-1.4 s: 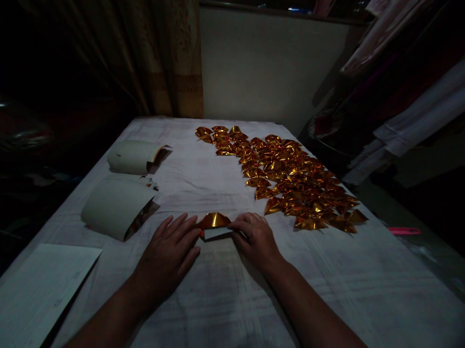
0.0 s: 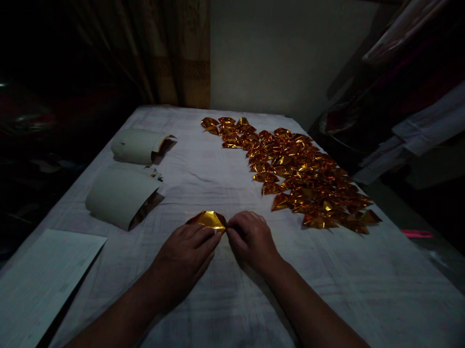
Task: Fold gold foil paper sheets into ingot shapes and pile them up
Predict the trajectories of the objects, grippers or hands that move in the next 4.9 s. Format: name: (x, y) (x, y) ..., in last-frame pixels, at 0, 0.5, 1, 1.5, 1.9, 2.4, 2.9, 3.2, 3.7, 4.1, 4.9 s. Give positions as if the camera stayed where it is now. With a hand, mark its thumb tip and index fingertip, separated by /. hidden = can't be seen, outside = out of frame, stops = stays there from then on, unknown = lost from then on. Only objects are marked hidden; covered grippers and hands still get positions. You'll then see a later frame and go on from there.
left hand: (211, 250)/(224, 236) (212, 249)/(225, 237) (210, 249)/(222, 239) (180, 233)/(189, 224) (176, 228)/(187, 221) (194, 234)/(193, 234) (194, 238)/(198, 234) (193, 235)/(198, 233) (192, 234)/(197, 232) (191, 228)/(189, 233) (188, 225)/(187, 230)
right hand: (230, 228)/(228, 230) (228, 227)/(228, 228) (223, 233)/(215, 231) (220, 238)/(214, 232) (218, 241)/(214, 234) (219, 239)/(214, 232) (217, 245)/(213, 229) (217, 240)/(212, 230) (220, 236)/(213, 228) (223, 226)/(220, 229) (218, 226)/(219, 229)

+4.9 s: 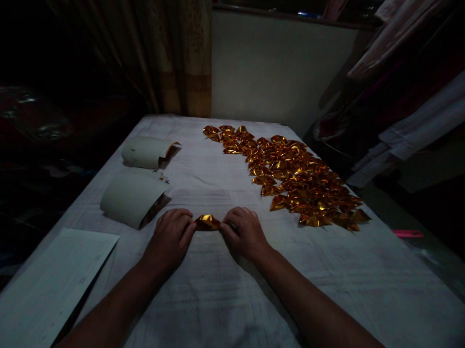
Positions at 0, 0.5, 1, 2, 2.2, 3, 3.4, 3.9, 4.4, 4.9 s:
left hand: (195, 223)/(194, 228) (195, 222)/(189, 231) (192, 223)/(191, 227) (193, 223)/(194, 222) (197, 228)/(206, 222) (195, 229)/(199, 223) (196, 225)/(197, 227) (200, 226)/(202, 225) (207, 245)/(214, 228) (205, 244)/(208, 230)
right hand: (221, 225)/(223, 228) (223, 226)/(224, 227) (201, 251)/(196, 225) (222, 222)/(221, 223) (222, 221)/(219, 220) (215, 239)/(212, 217) (223, 222)/(218, 222) (226, 217)/(229, 222) (210, 248)/(208, 222) (216, 246)/(218, 219)

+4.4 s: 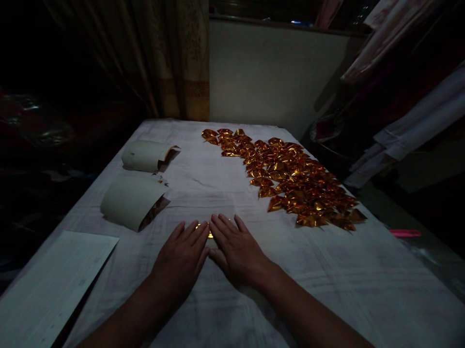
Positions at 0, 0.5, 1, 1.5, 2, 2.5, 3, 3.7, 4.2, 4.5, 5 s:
gold foil paper ingot: (208, 231) (211, 231) (208, 232) (209, 232) (217, 219) (218, 214) (215, 220) (216, 218) (214, 218) (214, 218) (221, 191)
left hand: (205, 247)/(212, 230) (203, 246)/(206, 232) (196, 240)/(195, 236) (204, 235)/(199, 231) (208, 224)/(206, 227) (208, 218)/(209, 210) (202, 216)/(202, 218) (204, 218)/(205, 221) (204, 216)/(205, 220) (203, 216)/(204, 220) (198, 210)/(199, 218)
right hand: (208, 250)/(206, 225) (214, 247)/(215, 221) (212, 247)/(215, 220) (221, 239)/(218, 218) (227, 215)/(224, 214) (228, 215)/(219, 212) (229, 217)/(218, 215) (226, 219)/(218, 223) (226, 216)/(219, 223) (226, 218)/(223, 221) (234, 190)/(234, 195)

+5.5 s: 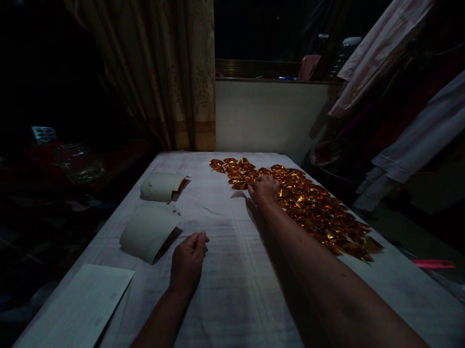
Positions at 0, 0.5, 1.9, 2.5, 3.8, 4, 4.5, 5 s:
gold foil sheet with white back: hidden hidden hidden hidden (151, 221) (150, 224) (211, 241) (220, 237)
left hand: (205, 232)/(207, 244) (206, 233)/(209, 246) (206, 233)/(209, 245) (207, 244)/(208, 247) (166, 240)/(166, 232) (163, 240)/(165, 233) (193, 231)/(195, 225) (202, 233)/(201, 219)
right hand: (249, 185)/(250, 188) (248, 184)/(250, 188) (240, 228)/(235, 229) (246, 242)/(238, 241) (245, 243)/(238, 243) (245, 243)/(238, 243) (245, 243)/(238, 240) (246, 241)/(238, 235)

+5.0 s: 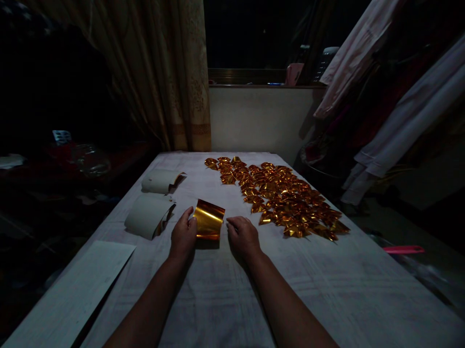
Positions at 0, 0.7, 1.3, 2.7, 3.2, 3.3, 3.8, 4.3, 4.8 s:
gold foil sheet with white back: (209, 221) (213, 227) (221, 230) (206, 226) (211, 237) (212, 237) (212, 237) (214, 238) (214, 241)
left hand: (193, 218)/(193, 207) (200, 223)/(202, 212) (203, 227)/(204, 229) (224, 264)/(237, 264) unknown
right hand: (230, 225)/(224, 221) (230, 221)/(224, 213) (239, 209)/(236, 211) (224, 243)/(226, 247) (224, 241)/(226, 246) (223, 241)/(225, 246) (223, 239)/(224, 247) (227, 252)/(225, 254) (231, 252)/(229, 256)

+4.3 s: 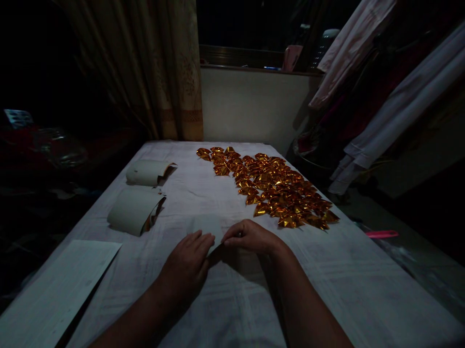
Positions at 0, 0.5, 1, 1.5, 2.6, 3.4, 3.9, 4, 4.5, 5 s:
left hand: (202, 257)/(214, 238) (195, 260)/(209, 242) (198, 228)/(200, 231) (197, 228)/(198, 225) (200, 226)/(197, 226) (199, 218)/(196, 224) (198, 217)/(196, 226) (198, 219)/(195, 225) (200, 222)/(202, 223) (205, 228)/(203, 225)
right hand: (223, 246)/(220, 248) (226, 246)/(224, 250) (219, 224)/(216, 224) (218, 221)/(217, 220) (219, 225)/(217, 225) (221, 217)/(220, 224) (220, 216)/(220, 220) (220, 216)/(220, 219) (222, 214)/(221, 214) (214, 224)/(215, 223)

